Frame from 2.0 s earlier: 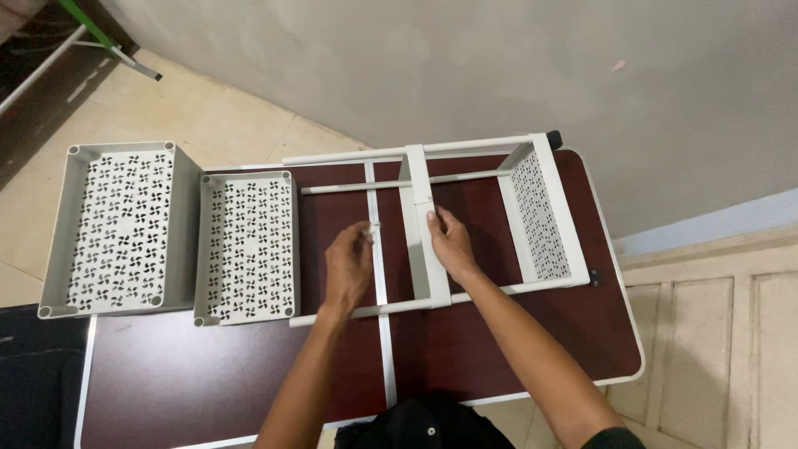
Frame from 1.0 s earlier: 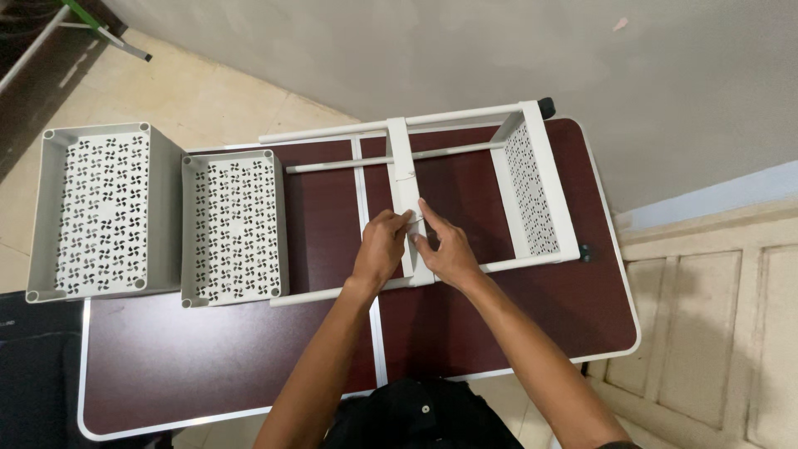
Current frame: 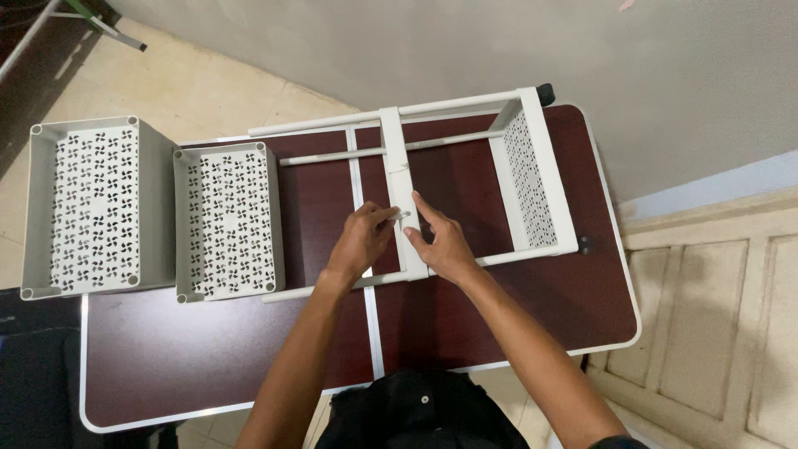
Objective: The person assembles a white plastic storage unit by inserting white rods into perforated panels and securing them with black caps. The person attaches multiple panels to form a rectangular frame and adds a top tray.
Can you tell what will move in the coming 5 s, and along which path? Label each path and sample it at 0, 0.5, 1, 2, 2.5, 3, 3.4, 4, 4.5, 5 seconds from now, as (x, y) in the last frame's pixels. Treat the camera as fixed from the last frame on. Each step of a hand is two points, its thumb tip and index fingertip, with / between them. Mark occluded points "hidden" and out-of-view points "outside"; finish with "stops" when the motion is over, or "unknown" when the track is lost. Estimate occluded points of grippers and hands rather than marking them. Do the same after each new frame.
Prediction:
white rack frame with rods and wheels: (416, 192) (418, 192) (420, 190) (415, 189) (418, 187) (418, 189) (421, 189) (428, 195) (445, 196) (440, 194)
shallow white perforated tray: (227, 222) (227, 222) (227, 222) (227, 222) (227, 222) (227, 222) (227, 222) (227, 222) (210, 227) (206, 211)
small white plastic hook: (398, 170) (398, 170) (398, 170) (399, 165) (402, 150) stops
left hand: (392, 226)/(398, 208) (393, 223)/(400, 210) (394, 212)/(396, 210) (391, 165)/(392, 169) (393, 154)/(396, 158) (402, 214)/(401, 211) (406, 210)/(404, 207) (292, 278)/(288, 267) (275, 288)/(254, 277) (256, 278)/(247, 256)
right hand: (405, 231)/(415, 191) (406, 232)/(417, 192) (407, 230)/(420, 190) (403, 230)/(415, 189) (407, 230)/(418, 189) (405, 232)/(418, 191) (408, 231)/(421, 193) (424, 223)/(430, 196) (447, 228)/(453, 207) (432, 230)/(459, 202)

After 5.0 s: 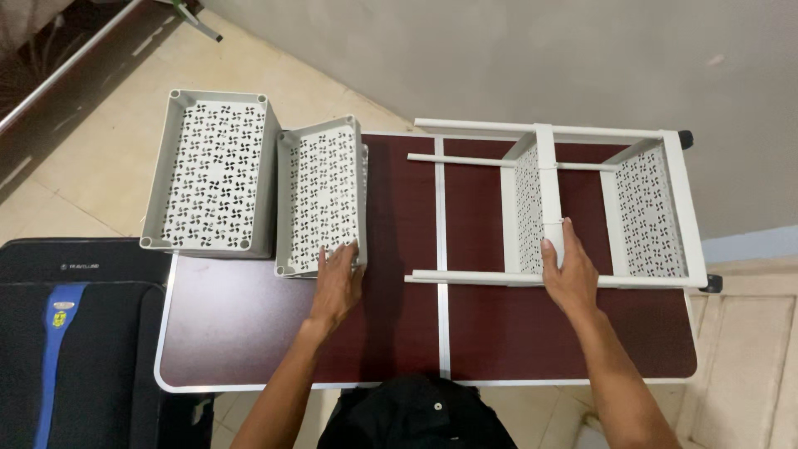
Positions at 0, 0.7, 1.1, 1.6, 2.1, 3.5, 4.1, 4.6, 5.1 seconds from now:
white rack frame with rods and wheels: (554, 208) (552, 204) (555, 206) (554, 206) (549, 208) (589, 212) (576, 195) (583, 192) (582, 187)
shallow white perforated tray: (320, 196) (387, 173) (379, 200) (396, 200) (397, 203) (387, 201) (385, 191) (385, 183) (385, 183)
left hand: (361, 264)/(356, 243) (385, 270)/(373, 249) (375, 267)/(360, 254) (402, 279)/(397, 270) (413, 294)/(400, 274) (398, 162)/(395, 154) (390, 142)/(391, 139) (395, 140)/(395, 136) (407, 138)/(380, 107)
right hand: (545, 241)/(568, 219) (548, 241)/(567, 216) (550, 244)/(570, 221) (537, 268)/(556, 244) (516, 292)/(560, 281) (575, 221)/(586, 218) (568, 195)/(583, 202) (544, 160)/(575, 119) (438, 128)/(432, 112)

